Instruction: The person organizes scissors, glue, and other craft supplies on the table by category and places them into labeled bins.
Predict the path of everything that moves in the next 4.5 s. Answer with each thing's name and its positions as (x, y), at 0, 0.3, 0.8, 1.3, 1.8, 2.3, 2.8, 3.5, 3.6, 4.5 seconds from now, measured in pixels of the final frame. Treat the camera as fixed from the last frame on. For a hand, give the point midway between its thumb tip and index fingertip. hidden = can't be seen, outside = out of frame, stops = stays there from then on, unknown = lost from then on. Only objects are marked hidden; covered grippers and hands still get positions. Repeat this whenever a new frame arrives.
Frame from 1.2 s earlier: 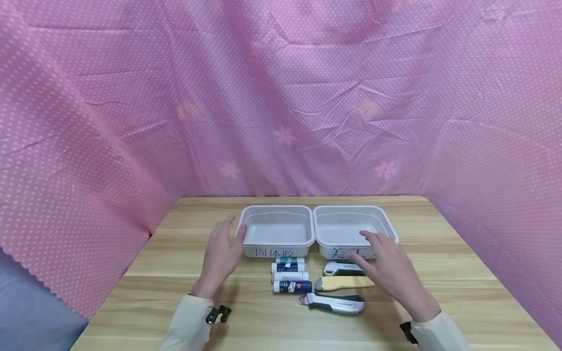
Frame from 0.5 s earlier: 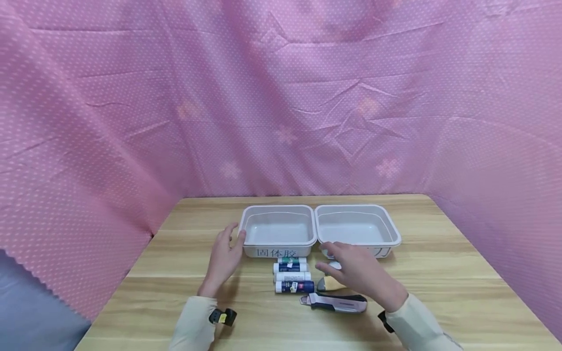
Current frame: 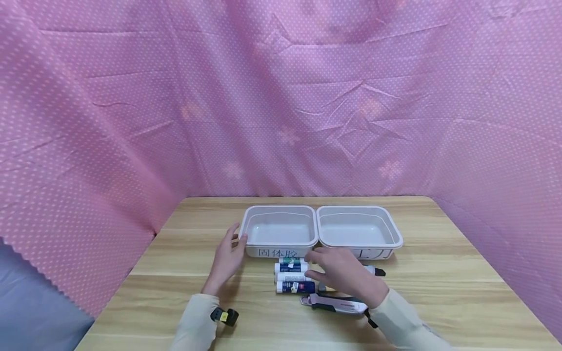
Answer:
dark blue glue stick with white end: (296, 287) (296, 287) (296, 287) (295, 287) (294, 288) (294, 289) (292, 284) (292, 276) (290, 273) (286, 251)
right hand: (301, 270) (298, 274) (298, 283) (300, 287) (298, 289) (298, 290) (298, 285) (293, 275) (293, 273) (288, 253)

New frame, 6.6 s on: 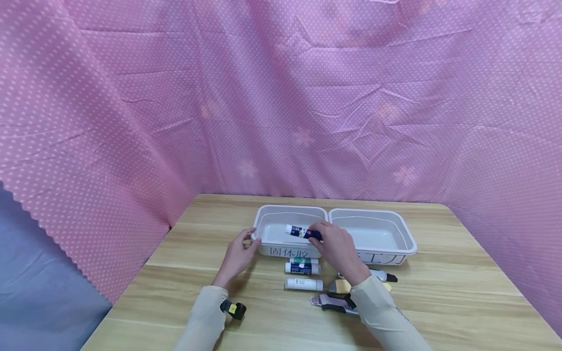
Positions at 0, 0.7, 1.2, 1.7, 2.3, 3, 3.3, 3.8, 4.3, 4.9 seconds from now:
right hand: (305, 235) (305, 237) (305, 237) (306, 238) (304, 239) (299, 246) (297, 253) (294, 270) (299, 283) (301, 286)

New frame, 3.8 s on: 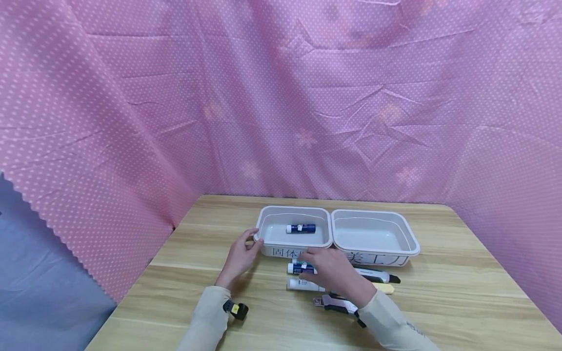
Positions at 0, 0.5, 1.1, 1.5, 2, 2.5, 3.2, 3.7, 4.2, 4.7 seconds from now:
white glue stick: (306, 285) (306, 285) (306, 285) (306, 284) (306, 284) (303, 284) (301, 278) (299, 271) (299, 265) (303, 253)
right hand: (295, 269) (300, 282) (302, 286) (304, 285) (304, 286) (302, 284) (300, 278) (297, 273) (299, 267) (304, 254)

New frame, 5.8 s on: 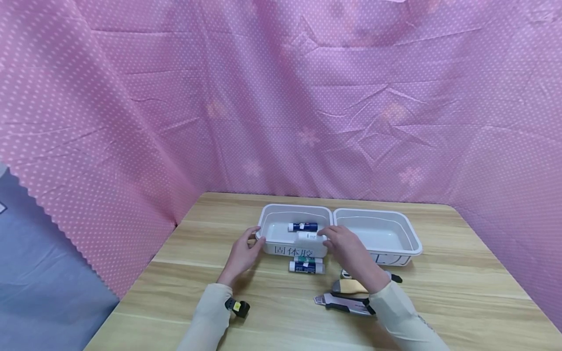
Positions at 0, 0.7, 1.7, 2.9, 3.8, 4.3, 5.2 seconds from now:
right hand: (316, 240) (318, 240) (319, 240) (311, 247) (306, 265) stops

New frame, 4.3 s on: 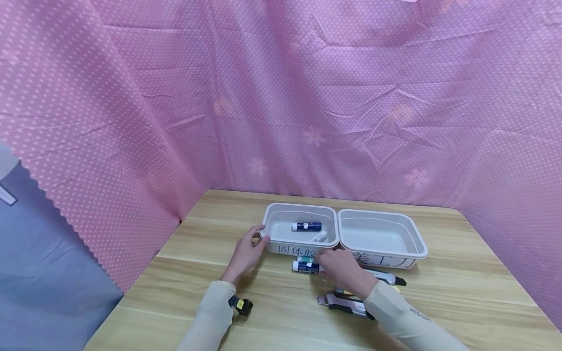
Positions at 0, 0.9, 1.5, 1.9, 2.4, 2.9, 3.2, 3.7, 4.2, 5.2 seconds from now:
blue glue stick with two white ends: (309, 267) (309, 272) (308, 268) (307, 265) (308, 260) (308, 253) (310, 250) (312, 244) (313, 243) (319, 238)
right hand: (313, 269) (310, 268) (309, 267) (309, 266) (310, 260) (311, 254) (313, 251) (315, 248) (316, 246) (322, 241)

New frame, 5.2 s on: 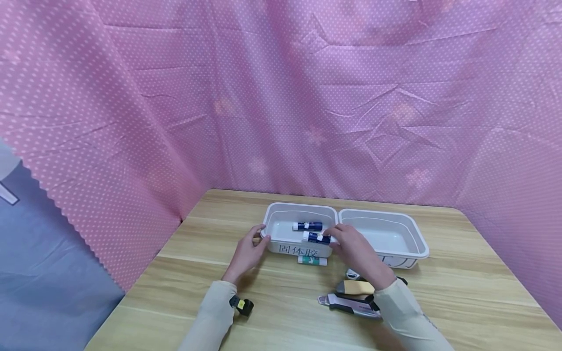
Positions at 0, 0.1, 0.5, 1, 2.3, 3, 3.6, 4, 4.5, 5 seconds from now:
green and white glue stick: (313, 260) (313, 260) (313, 260) (313, 260) (313, 260) (312, 261) (312, 276) (309, 288) (307, 288) (309, 280)
right hand: (322, 241) (323, 239) (325, 235) (324, 235) (319, 249) (317, 271) (314, 272) (308, 286) (308, 287) (307, 282)

